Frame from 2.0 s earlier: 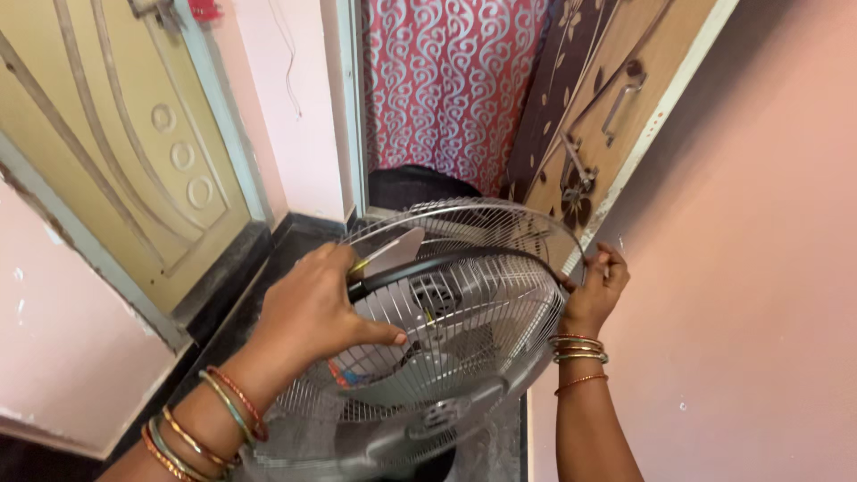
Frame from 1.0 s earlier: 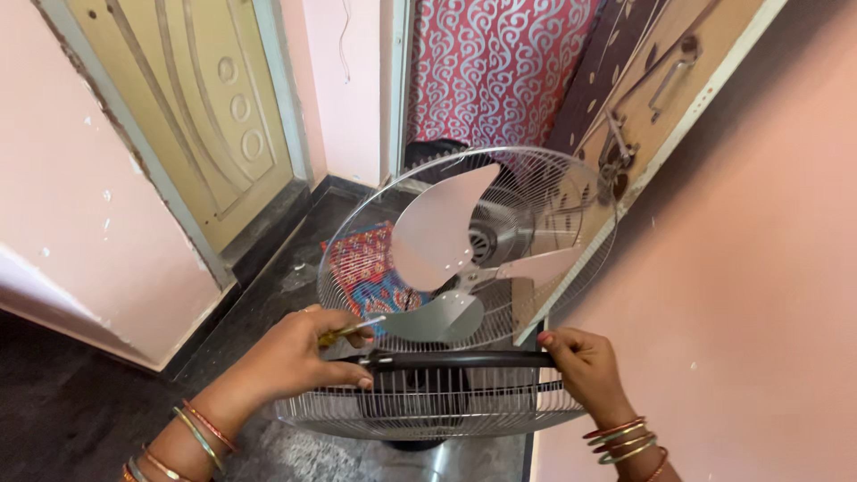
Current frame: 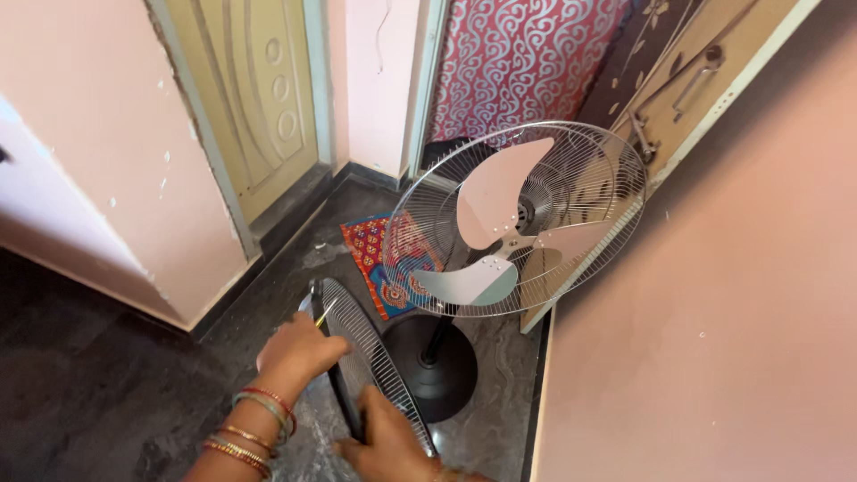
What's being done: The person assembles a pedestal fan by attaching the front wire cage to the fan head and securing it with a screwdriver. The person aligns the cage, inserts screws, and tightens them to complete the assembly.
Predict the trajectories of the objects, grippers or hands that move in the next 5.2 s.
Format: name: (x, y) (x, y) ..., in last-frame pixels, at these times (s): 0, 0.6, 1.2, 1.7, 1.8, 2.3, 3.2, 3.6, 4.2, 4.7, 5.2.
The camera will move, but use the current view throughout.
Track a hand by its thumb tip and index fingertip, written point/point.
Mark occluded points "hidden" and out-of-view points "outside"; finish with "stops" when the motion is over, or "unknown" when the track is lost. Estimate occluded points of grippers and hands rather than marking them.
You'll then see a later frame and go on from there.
black-rimmed front wire fan cage: (375, 375) (338, 443) (497, 382) (513, 342) (510, 350) (524, 375) (529, 382) (522, 384) (521, 388) (519, 386) (501, 370)
small yellow-handled screwdriver: (324, 315) (349, 330) (408, 113) (457, 84) (457, 109) (499, 160) (536, 153) (536, 163) (524, 167) (520, 166) (485, 150)
left hand: (349, 344)/(302, 324) (320, 353)/(329, 325) (388, 144)/(399, 121) (437, 101)/(441, 89) (453, 129)/(446, 113) (509, 167)/(492, 162) (542, 174)/(529, 167) (539, 178)/(530, 171) (534, 181)/(520, 178) (530, 181)/(518, 176) (498, 166)/(480, 157)
right hand: (335, 448)/(360, 416) (453, 300)/(487, 245) (651, 158)/(667, 167) (674, 141)/(686, 143) (653, 160)/(664, 158) (574, 185)/(582, 163) (587, 190)/(591, 179) (584, 201)/(581, 184) (629, 221)/(624, 210) (627, 225)/(619, 205) (676, 264)/(670, 254)

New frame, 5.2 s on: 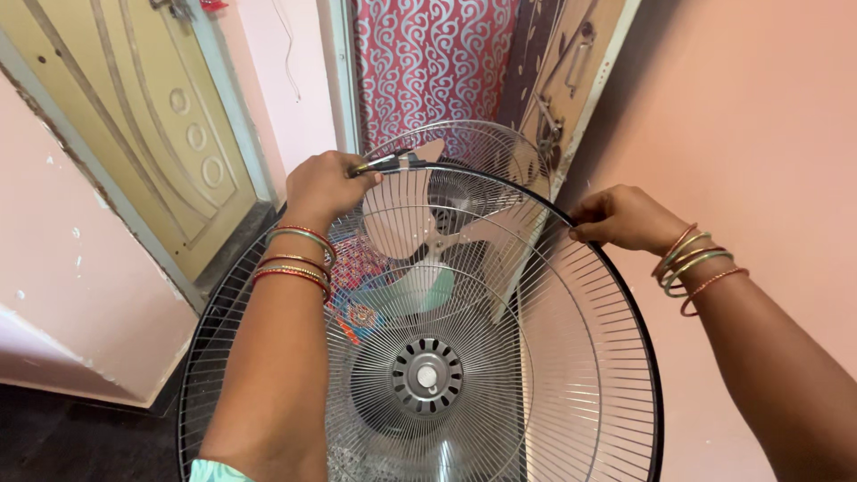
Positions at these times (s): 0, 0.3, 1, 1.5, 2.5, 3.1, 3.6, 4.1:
black-rimmed front wire fan cage: (427, 376) (431, 373) (420, 357) (422, 361) (443, 374) (446, 376) stops
small yellow-handled screwdriver: (367, 166) (370, 163) (340, 151) (353, 153) (372, 171) (322, 182) (334, 199) (331, 201)
left hand: (381, 179)/(367, 174) (386, 174)/(370, 171) (358, 162)/(339, 159) (370, 166)/(350, 161) (382, 188)/(367, 180) (324, 212)/(319, 199) (312, 215)/(323, 201) (333, 218)/(325, 212)
right hand: (575, 235)/(571, 226) (573, 238)/(578, 227) (613, 295)/(608, 286) (566, 258)/(582, 197) (448, 170)/(452, 143) (445, 171)/(447, 147) (442, 177)/(441, 149) (432, 176)/(432, 159)

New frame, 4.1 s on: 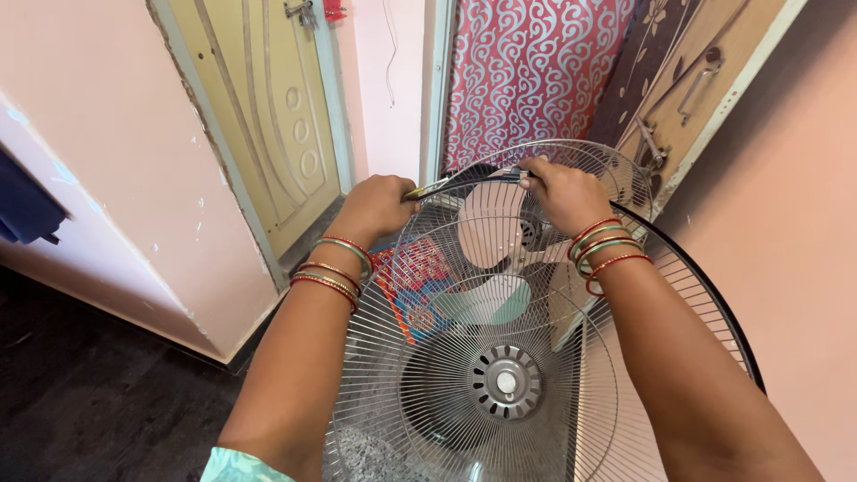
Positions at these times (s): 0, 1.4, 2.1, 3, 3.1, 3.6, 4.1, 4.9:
black-rimmed front wire fan cage: (506, 382) (505, 382) (502, 373) (519, 372) (525, 370) (533, 368) (550, 360) (447, 286)
small yellow-handled screwdriver: (420, 191) (412, 200) (341, 238) (300, 340) (302, 358) (309, 412) outside (274, 163)
left hand: (420, 208)/(412, 201) (414, 214)/(408, 208) (343, 258)/(338, 243) (319, 350)/(295, 367) (323, 368)/(299, 380) (327, 420)/(315, 430) outside (279, 175)/(268, 172)
right hand: (522, 180)/(523, 165) (534, 201)/(548, 188) (527, 182)/(538, 166) (572, 170)/(582, 152) (583, 169)/(594, 154) (608, 171)/(628, 162) (629, 160)/(652, 153) (646, 280)/(655, 266)

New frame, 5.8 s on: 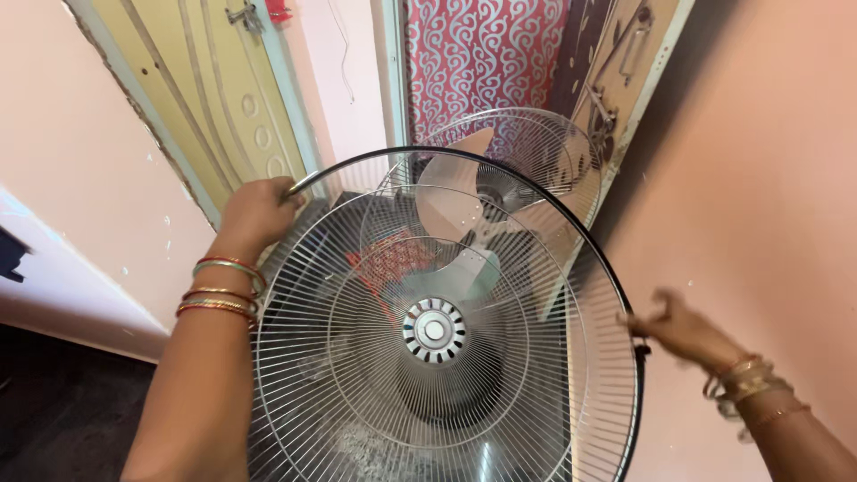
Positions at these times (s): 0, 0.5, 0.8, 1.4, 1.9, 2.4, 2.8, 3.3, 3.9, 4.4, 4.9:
black-rimmed front wire fan cage: (434, 329) (493, 328) (504, 329) (505, 336) (510, 341) (524, 343) (462, 290) (461, 339) (500, 342) (504, 343) (506, 346)
small yellow-handled screwdriver: (295, 189) (399, 140) (413, 141) (320, 225) (313, 283) (318, 340) (281, 190) (347, 195) (415, 169) stops
left hand: (302, 199)/(294, 194) (400, 152)/(398, 141) (418, 155)/(407, 153) (326, 240)/(317, 240) (321, 289)/(309, 298) (329, 342)/(317, 350) (279, 195)/(279, 198) (344, 202)/(339, 200) (413, 173)/(403, 175) stops
right hand: (619, 314)/(652, 292) (501, 133)/(501, 114) (519, 125)/(528, 119) (520, 132)/(530, 126) (533, 138)/(544, 134) (554, 145)/(565, 144) (598, 124)/(601, 123) (607, 238)/(615, 241) (541, 158)/(533, 146) (531, 165)/(541, 147) (517, 150)/(524, 145)

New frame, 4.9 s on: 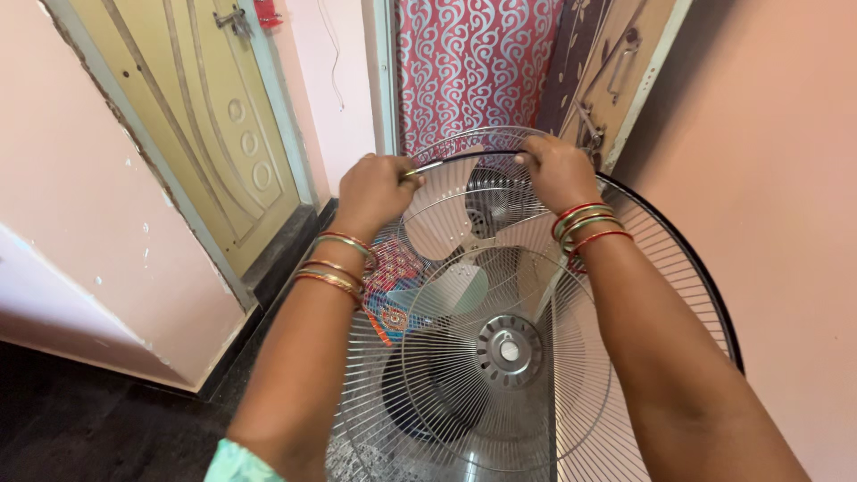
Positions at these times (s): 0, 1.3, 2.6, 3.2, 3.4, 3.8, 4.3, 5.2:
black-rimmed front wire fan cage: (509, 351) (539, 357) (559, 353) (463, 326) (474, 341) (510, 364) (518, 372) (535, 371)
small yellow-handled screwdriver: (415, 171) (367, 240) (355, 330) (303, 198) (343, 197) (402, 192) (414, 195) (386, 225)
left hand: (421, 180)/(411, 180) (376, 250)/(369, 254) (362, 327)/(358, 333) (321, 191)/(321, 194) (352, 195)/(346, 197) (412, 189)/(404, 189) (423, 191)/(416, 193) (385, 237)/(390, 224)
right hand: (521, 154)/(528, 149) (550, 161)/(558, 158) (597, 147)/(597, 148) (617, 210)/(620, 207) (624, 244)/(629, 244) (484, 172)/(479, 151) (495, 170)/(493, 163) (506, 173)/(513, 170)

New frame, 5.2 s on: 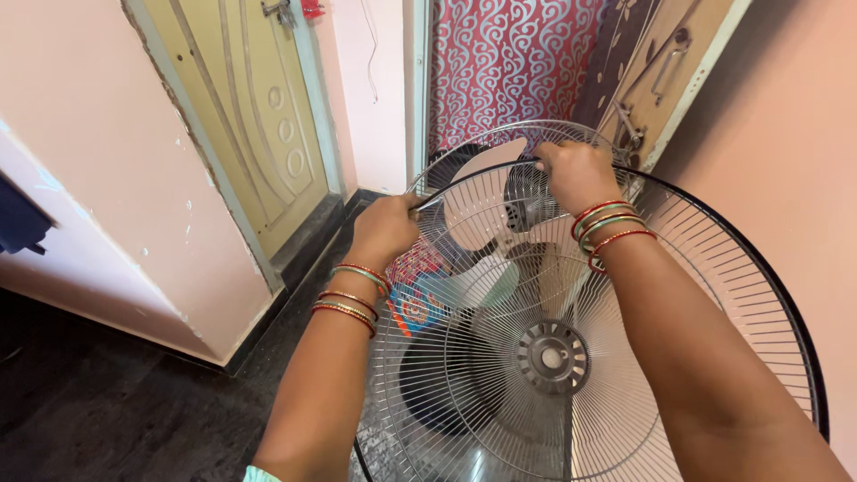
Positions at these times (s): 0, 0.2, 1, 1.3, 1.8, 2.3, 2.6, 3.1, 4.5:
black-rimmed front wire fan cage: (552, 357) (552, 359) (566, 353) (570, 354) (570, 356) (570, 356) (572, 358) (574, 354) (542, 350)
small yellow-handled screwdriver: (416, 205) (413, 212) (372, 282) (339, 307) (336, 336) (345, 348) (342, 358) (354, 353) (448, 156)
left hand: (415, 217)/(420, 205) (415, 219)/(415, 212) (388, 287)/(359, 311) (360, 296)/(361, 325) (375, 339)/(365, 308) (376, 344)/(349, 307) (381, 346)/(365, 320) (381, 340)/(363, 308) (456, 171)/(453, 148)
right hand: (538, 162)/(545, 160) (542, 166)/(549, 163) (583, 149)/(586, 144) (603, 149)/(595, 139) (605, 152)/(598, 142) (607, 154)/(611, 150) (611, 157)/(610, 149) (608, 148)/(615, 147) (524, 168)/(525, 131)

